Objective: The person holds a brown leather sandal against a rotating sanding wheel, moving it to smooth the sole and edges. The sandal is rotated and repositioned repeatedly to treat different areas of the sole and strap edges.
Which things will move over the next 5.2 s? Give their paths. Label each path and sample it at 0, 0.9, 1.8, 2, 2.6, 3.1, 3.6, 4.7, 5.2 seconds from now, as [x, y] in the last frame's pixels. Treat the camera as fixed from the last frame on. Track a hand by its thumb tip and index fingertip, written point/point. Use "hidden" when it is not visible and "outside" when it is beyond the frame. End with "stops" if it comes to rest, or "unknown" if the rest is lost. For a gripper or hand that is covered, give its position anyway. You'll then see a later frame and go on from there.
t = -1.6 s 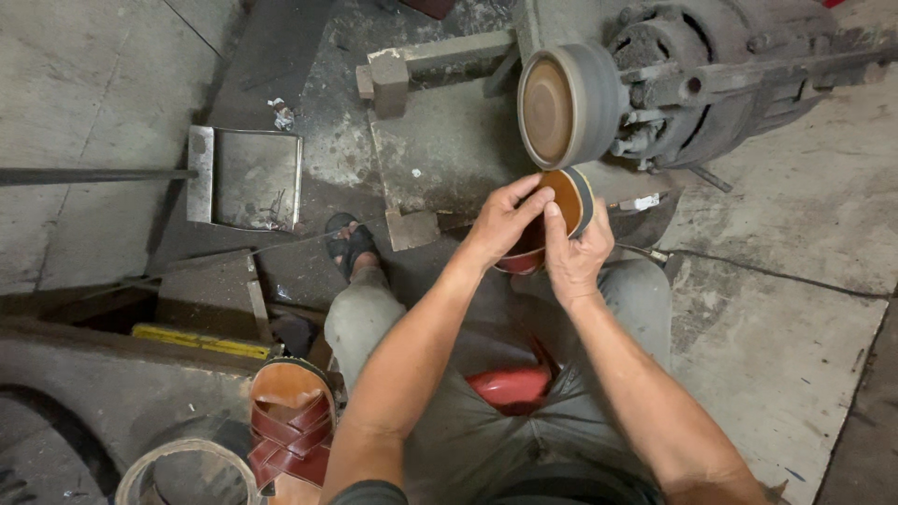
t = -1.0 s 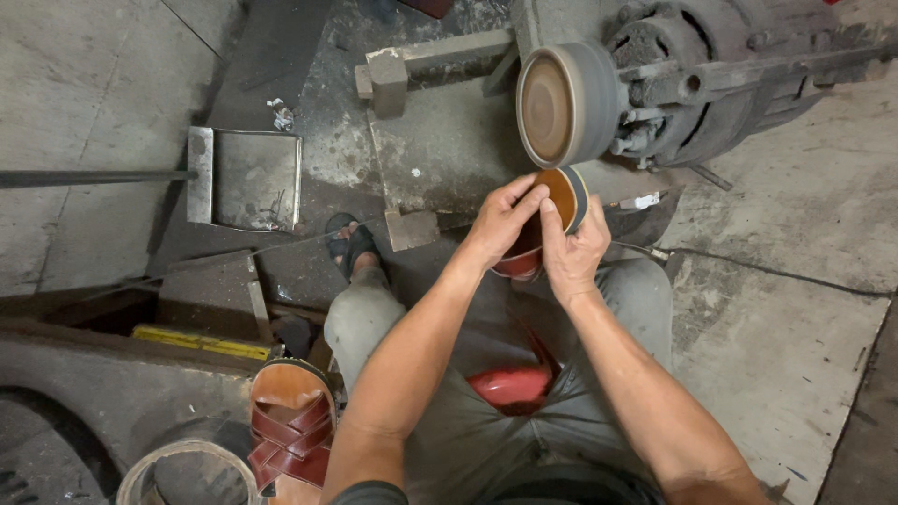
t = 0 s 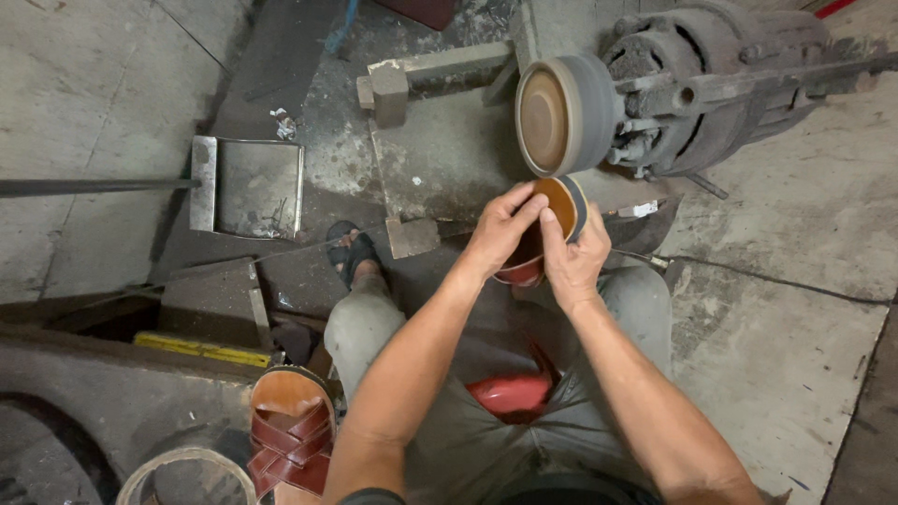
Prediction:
brown leather cross-strap sandal: [542, 231] [538, 248] [535, 241] [538, 238] [558, 258] [552, 256] [554, 247] [543, 246] [547, 239]
left hand: [554, 197]/[550, 178] [550, 200]/[547, 198] [539, 189]/[540, 184] [551, 186]/[552, 180] [556, 222]/[547, 202] [558, 215]/[550, 200] [529, 186]/[535, 188] [545, 193]/[537, 184] [559, 204]/[555, 181]
right hand: [543, 208]/[553, 211] [536, 213]/[541, 213] [535, 206]/[553, 222] [537, 208]/[553, 221] [572, 216]/[572, 209] [546, 211]/[551, 217] [526, 204]/[537, 208] [534, 219]/[547, 219] [549, 226]/[557, 215]

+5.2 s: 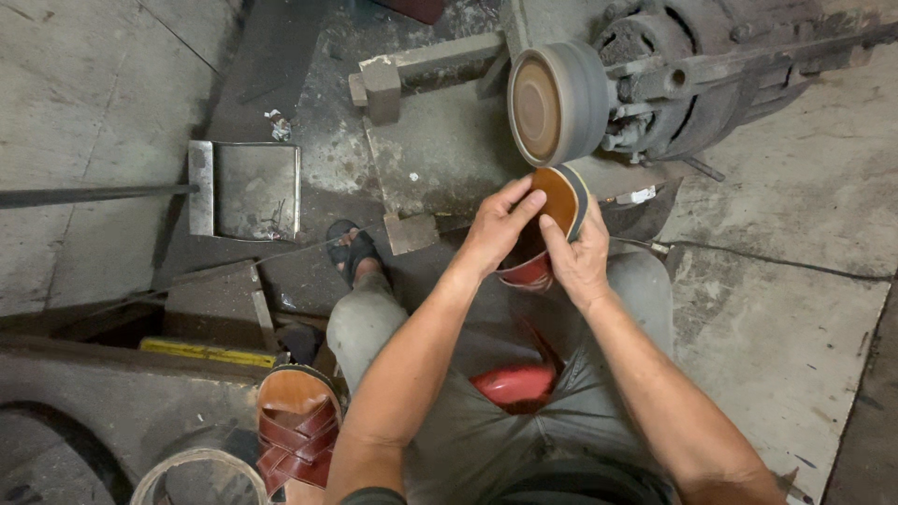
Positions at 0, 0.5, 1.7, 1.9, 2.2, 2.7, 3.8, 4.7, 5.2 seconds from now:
brown leather cross-strap sandal: [542, 229] [531, 221] [535, 208] [536, 206] [525, 198] [520, 196] [524, 201] [518, 197] [516, 190]
left hand: [552, 194]/[548, 171] [547, 255]/[515, 182] [541, 244]/[518, 176] [532, 239]/[521, 174] [522, 231]/[518, 176] [518, 226]/[519, 173] [526, 231]/[524, 183] [520, 227]/[521, 180] [518, 218]/[527, 180]
right hand: [543, 216]/[550, 204] [527, 196]/[536, 207] [532, 195]/[539, 199] [533, 203]/[546, 204] [529, 194]/[540, 201] [525, 193]/[538, 202] [534, 197]/[540, 196] [528, 192]/[542, 205] [533, 197]/[544, 209]

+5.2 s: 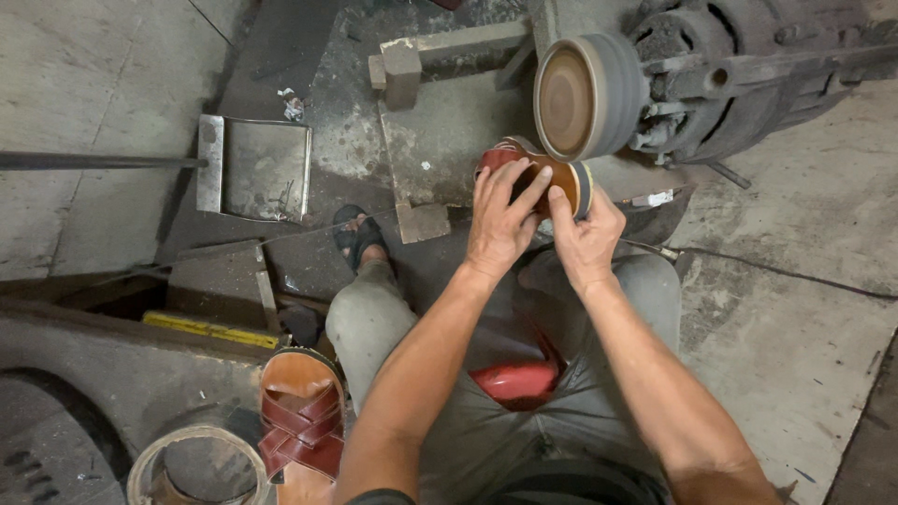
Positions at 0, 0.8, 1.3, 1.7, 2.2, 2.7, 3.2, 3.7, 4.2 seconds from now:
brown leather cross-strap sandal: [537, 181] [524, 169] [525, 164] [538, 165] [533, 163] [543, 170] [539, 165] [526, 161] [547, 177]
left hand: [536, 210]/[550, 171] [531, 194]/[548, 175] [530, 188]/[549, 168] [544, 195]/[566, 178] [540, 193]/[560, 174] [548, 197]/[574, 180] [543, 192]/[567, 174] [532, 188]/[554, 166] [556, 205]/[575, 186]
right hand: [555, 189]/[565, 202] [547, 189]/[552, 194] [550, 182]/[557, 192] [562, 191]/[570, 194] [560, 187]/[564, 189] [572, 195]/[577, 186] [566, 188]/[571, 182] [553, 182]/[559, 181] [573, 199]/[582, 199]

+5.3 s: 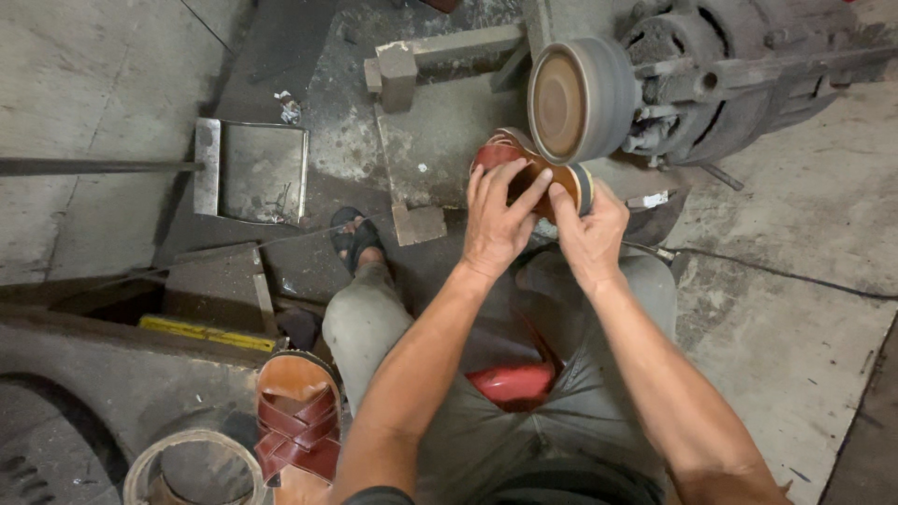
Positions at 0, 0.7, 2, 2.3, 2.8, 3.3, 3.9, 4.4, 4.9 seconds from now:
brown leather cross-strap sandal: [533, 177] [565, 224] [527, 179] [510, 170] [538, 173] [559, 186] [566, 191] [553, 182] [513, 172]
left hand: [534, 211]/[549, 175] [486, 179]/[473, 168] [495, 156]/[457, 146] [477, 148]/[457, 146] [507, 146]/[476, 142] [529, 151]/[491, 149] [534, 158]/[504, 150] [522, 151]/[490, 149] [483, 151]/[459, 150]
right hand: [556, 188]/[568, 202] [629, 234]/[628, 213] [555, 191]/[564, 196] [544, 178]/[551, 190] [564, 188]/[573, 192] [584, 203]/[593, 200] [593, 206]/[602, 212] [580, 193]/[590, 197] [543, 184]/[554, 192]

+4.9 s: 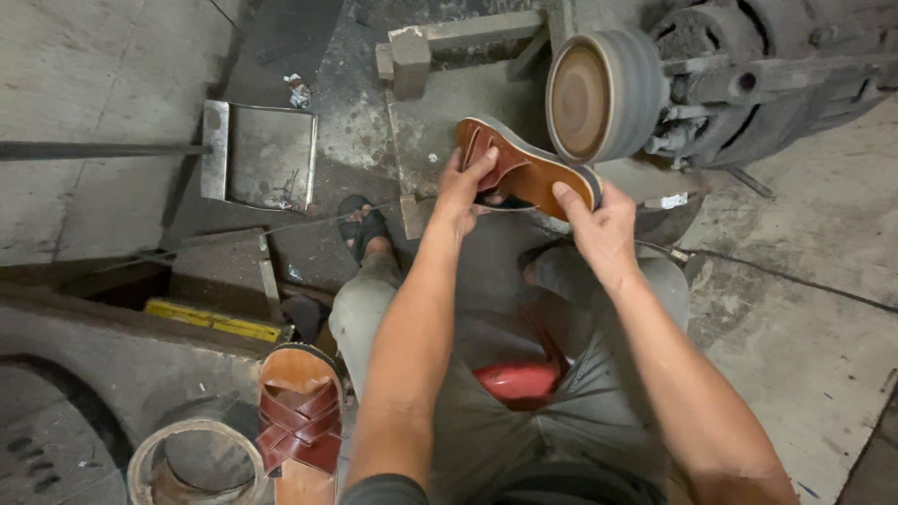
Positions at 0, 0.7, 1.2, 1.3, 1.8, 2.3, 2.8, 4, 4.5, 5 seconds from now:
brown leather cross-strap sandal: [528, 171] [534, 171] [564, 178] [570, 181] [561, 186] [515, 171] [537, 175] [544, 191] [556, 183] [531, 170]
left hand: [498, 148]/[473, 144] [503, 144]/[467, 147] [532, 148]/[495, 141] [538, 149]/[501, 141] [530, 160]/[497, 152] [484, 152]/[473, 162] [508, 149]/[486, 153] [519, 174]/[524, 190] [528, 152]/[489, 141] [501, 143]/[463, 143]
right hand: [559, 186]/[570, 194] [568, 184]/[576, 193] [594, 198]/[602, 196] [599, 204]/[608, 201] [585, 206]/[596, 210] [535, 166]/[557, 197] [563, 179]/[573, 192] [562, 189]/[567, 210] [577, 201]/[589, 212] [563, 182]/[575, 200]

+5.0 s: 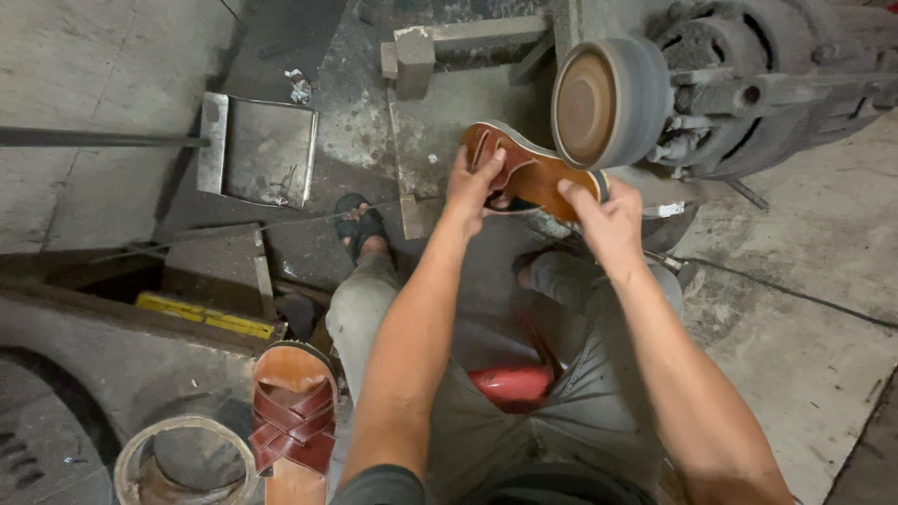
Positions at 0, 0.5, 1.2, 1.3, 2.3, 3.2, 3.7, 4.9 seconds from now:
brown leather cross-strap sandal: [533, 174] [572, 189] [586, 213] [575, 206] [604, 234] [580, 197] [603, 234] [577, 193]
left hand: [504, 146]/[466, 145] [541, 156]/[497, 140] [557, 183]/[527, 157] [549, 174]/[523, 151] [573, 191]/[549, 170] [550, 160]/[525, 148] [573, 192]/[542, 169] [546, 160]/[512, 148]
right hand: [565, 187]/[576, 206] [596, 209]/[604, 209] [610, 248]/[621, 238] [605, 231]/[614, 228] [631, 256]/[646, 272] [608, 209]/[620, 230] [631, 254]/[645, 273] [608, 205]/[621, 225]

